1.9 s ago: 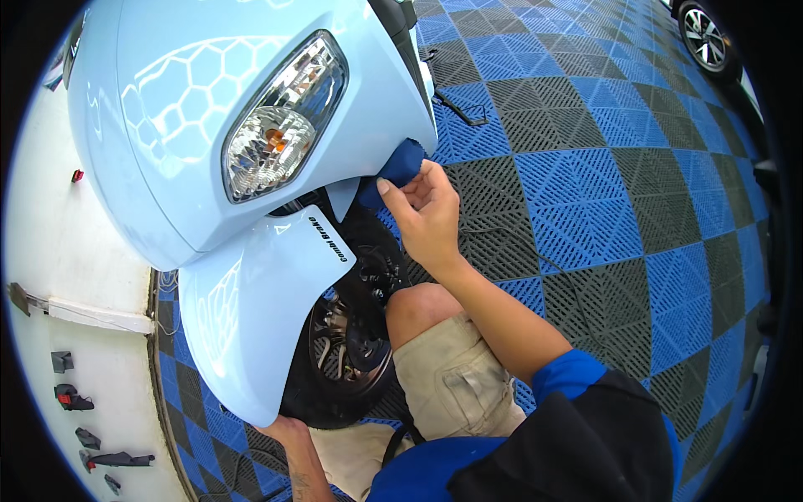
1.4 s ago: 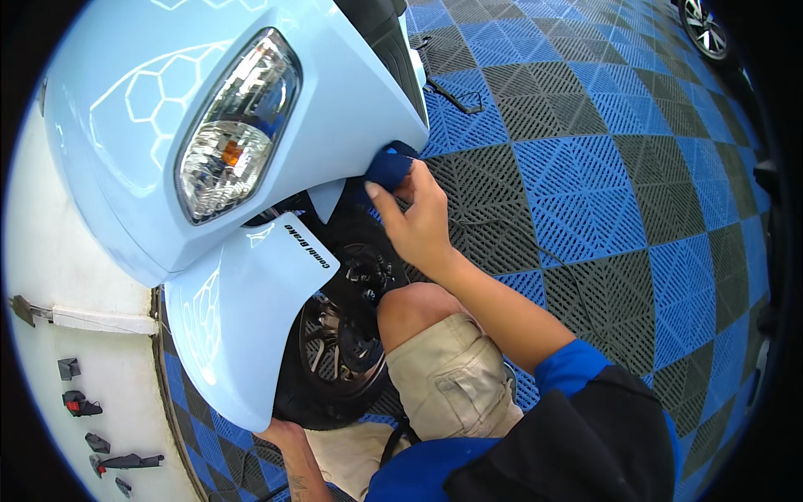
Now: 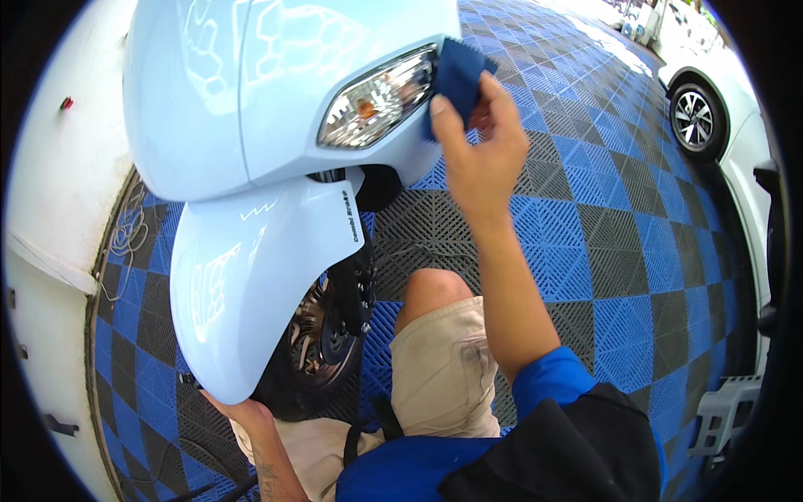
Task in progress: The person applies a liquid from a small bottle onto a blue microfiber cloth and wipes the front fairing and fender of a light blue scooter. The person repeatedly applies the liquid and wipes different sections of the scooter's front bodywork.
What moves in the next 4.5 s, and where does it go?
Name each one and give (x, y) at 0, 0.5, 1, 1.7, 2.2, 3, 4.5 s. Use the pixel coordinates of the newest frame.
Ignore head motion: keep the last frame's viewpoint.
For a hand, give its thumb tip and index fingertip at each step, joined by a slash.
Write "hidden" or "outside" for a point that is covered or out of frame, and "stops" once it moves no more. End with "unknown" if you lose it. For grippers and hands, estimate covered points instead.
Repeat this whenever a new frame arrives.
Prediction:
blue microfiber cloth on applicator sponge: (459, 83) (373, 176) (349, 173) (237, 208) (301, 398) (327, 391) (328, 192)
small black bottle: (189, 380) (198, 384) (212, 381) (216, 376) (208, 401) (244, 375) (225, 421)
left hand: (205, 379)/(200, 364) (210, 383)/(209, 370) (217, 376)/(212, 364) (226, 370)/(216, 360) (222, 408)/(195, 380) (242, 378)/(243, 358) (245, 433)/(225, 401)
right hand: (434, 106)/(466, 79) (384, 212)/(378, 170) (357, 206)/(347, 155) (283, 225)/(253, 205) (308, 393)/(280, 376) (318, 367)/(288, 369) (330, 223)/(332, 189)

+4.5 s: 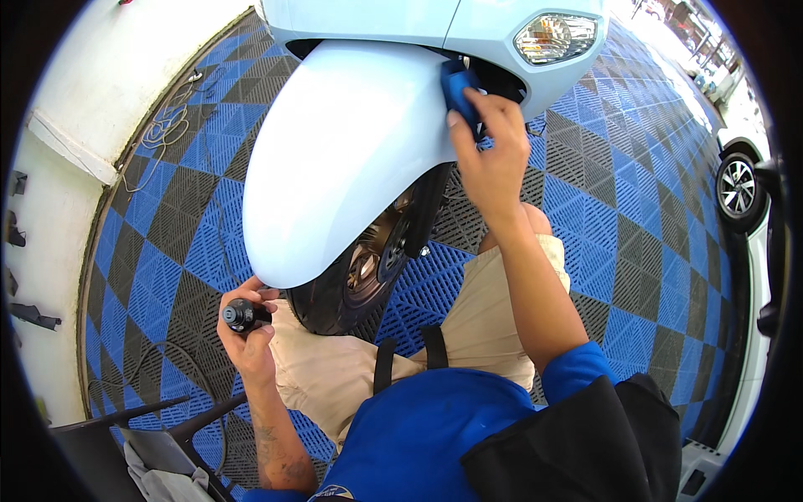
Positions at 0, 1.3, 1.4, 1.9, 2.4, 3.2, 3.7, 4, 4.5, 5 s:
blue microfiber cloth on applicator sponge: (459, 93) (483, 114) (437, 146) (431, 87) (375, 79) (294, 214) (434, 70) (301, 185) (290, 239) (408, 128)
small black bottle: (246, 315) (254, 315) (255, 316) (272, 315) (277, 315) (278, 317) (275, 311) (265, 293) (247, 258) (232, 276)
left hand: (266, 333)/(252, 291) (276, 327)/(256, 288) (278, 327)/(255, 290) (296, 326)/(274, 294) (299, 325)/(280, 292) (301, 324)/(283, 293) (295, 320)/(277, 287) (286, 297)/(269, 273) (264, 250)/(259, 239) (246, 267)/(243, 255)
right hand: (451, 121)/(464, 91) (466, 136)/(482, 115) (439, 162)/(453, 136) (429, 109)/(439, 82) (380, 119)/(389, 99) (336, 257)/(318, 234) (434, 83)/(440, 57) (351, 231)/(318, 190) (333, 264)/(311, 246) (405, 160)/(417, 135)

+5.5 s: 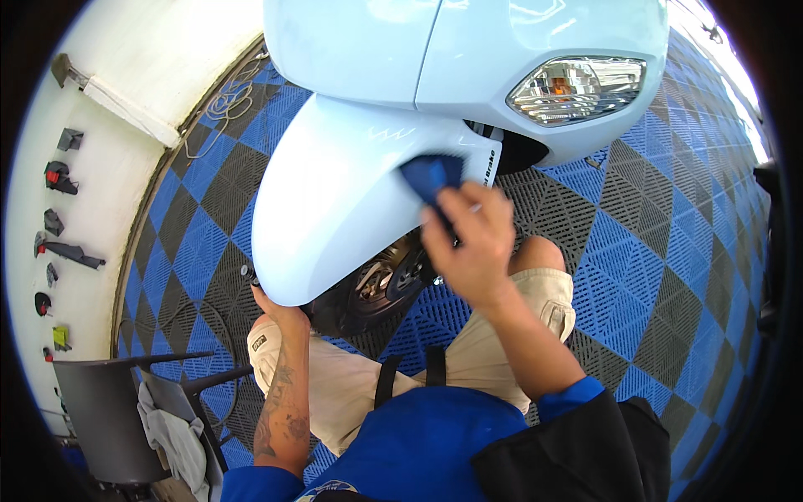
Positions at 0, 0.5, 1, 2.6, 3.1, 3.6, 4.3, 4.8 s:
blue microfiber cloth on applicator sponge: (434, 181) (343, 374) (392, 351) (308, 385) (376, 144) (331, 320) (304, 323) (429, 124)
small black bottle: (251, 275) (255, 242) (260, 210) (321, 279) (341, 296) (342, 300) (303, 299) (310, 294)
left hand: (262, 273)/(261, 260) (271, 262)/(263, 247) (272, 213)/(289, 208) (331, 305)/(339, 280) (352, 322)/(352, 294) (355, 324)/(353, 295) (315, 324)/(314, 302) (323, 314)/(319, 294)
right hand: (427, 215)/(438, 196) (372, 387)/(343, 368) (412, 366)/(387, 346) (291, 409)/(315, 388) (375, 191)/(394, 137) (347, 359)/(331, 319) (318, 359)/(302, 327) (421, 135)/(451, 111)

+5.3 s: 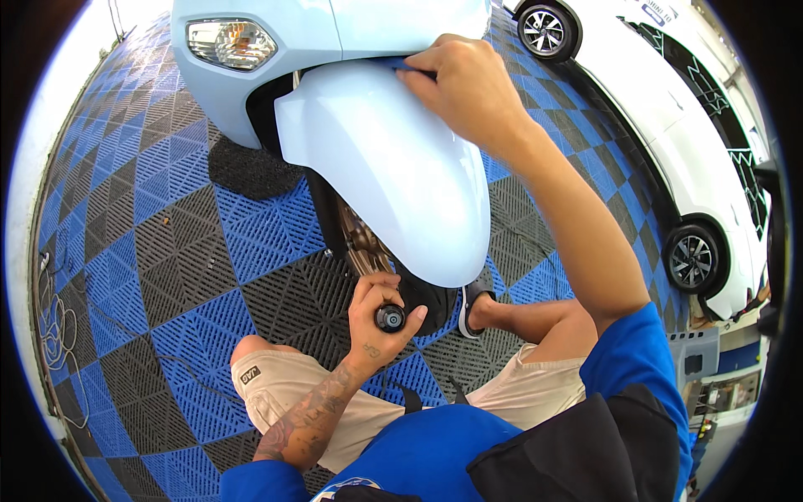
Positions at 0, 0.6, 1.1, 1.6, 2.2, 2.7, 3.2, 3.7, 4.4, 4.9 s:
blue microfiber cloth on applicator sponge: (401, 65) (450, 272) (339, 115) (391, 222) (373, 213) (300, 120) hidden hidden (388, 255) (334, 159)
small black bottle: (390, 318) (402, 338) (397, 341) (407, 344) (412, 335) (410, 328) (411, 325) (413, 325) (406, 324) (404, 321)
left hand: (423, 310)/(399, 307) (439, 332)/(415, 322) (438, 340)/(413, 327) (440, 344)/(417, 332) (443, 337)/(419, 325) (442, 329)/(419, 318) (444, 330)/(420, 317) (444, 328)/(421, 317) (437, 327)/(415, 315) (435, 324)/(413, 312)
right hand: (412, 74)/(412, 62) (492, 290)/(464, 266) (393, 128)/(365, 112) (437, 223)/(406, 207) (408, 206)/(410, 197) (323, 125)/(327, 121) (321, 150)/(325, 146) (317, 151)/(320, 149) (427, 255)/(431, 251) (370, 173)/(375, 168)

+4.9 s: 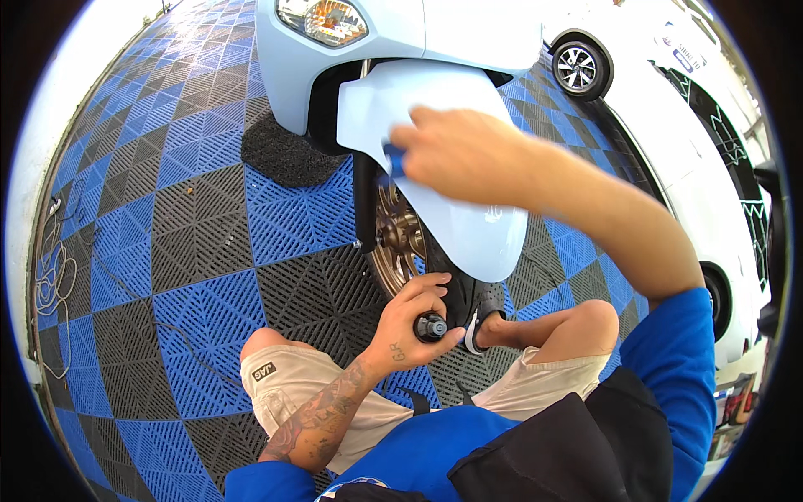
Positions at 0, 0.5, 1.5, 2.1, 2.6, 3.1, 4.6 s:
blue microfiber cloth on applicator sponge: (394, 158) (411, 97) (484, 346) (501, 361) (566, 377) (648, 231) (481, 194)
small black bottle: (429, 326) (407, 308) (407, 311) (424, 325) (461, 323) (451, 316) (441, 352)
left hand: (458, 334)/(440, 319) (434, 315)/(416, 305) (436, 316)/(419, 308) (450, 330)/(436, 319) (484, 330)/(468, 314) (475, 322)/(460, 310) (469, 368)/(457, 343)
right hand: (427, 178)/(432, 174) (455, 115)/(443, 110) (511, 353)/(513, 345) (522, 377)/(513, 359) (581, 402)/(573, 369) (648, 242)/(644, 223) (492, 192)/(484, 194)

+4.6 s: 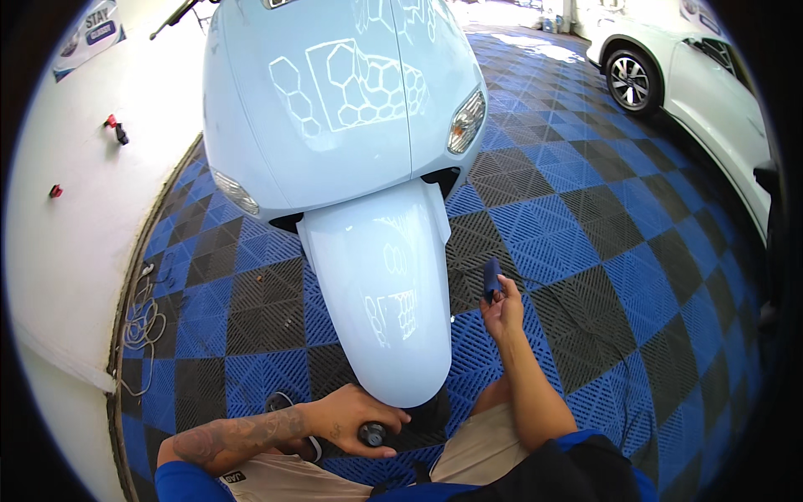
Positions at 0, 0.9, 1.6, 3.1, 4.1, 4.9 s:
blue microfiber cloth on applicator sponge: (491, 280) (451, 171) (572, 443) (254, 323) (262, 315) outside
small black bottle: (371, 434) (318, 392) (293, 361) (229, 268) (268, 298) (269, 310)
left hand: (393, 454)/(396, 431) (303, 410)/(321, 402) (297, 380)/(303, 374) (239, 273)/(229, 262) (272, 275)/(276, 294) (273, 291)/(274, 308)
right hand: (500, 276)/(496, 278) (445, 187)/(462, 155) (592, 476)/(597, 412) (265, 317)/(260, 303) (265, 322)/(269, 299) outside

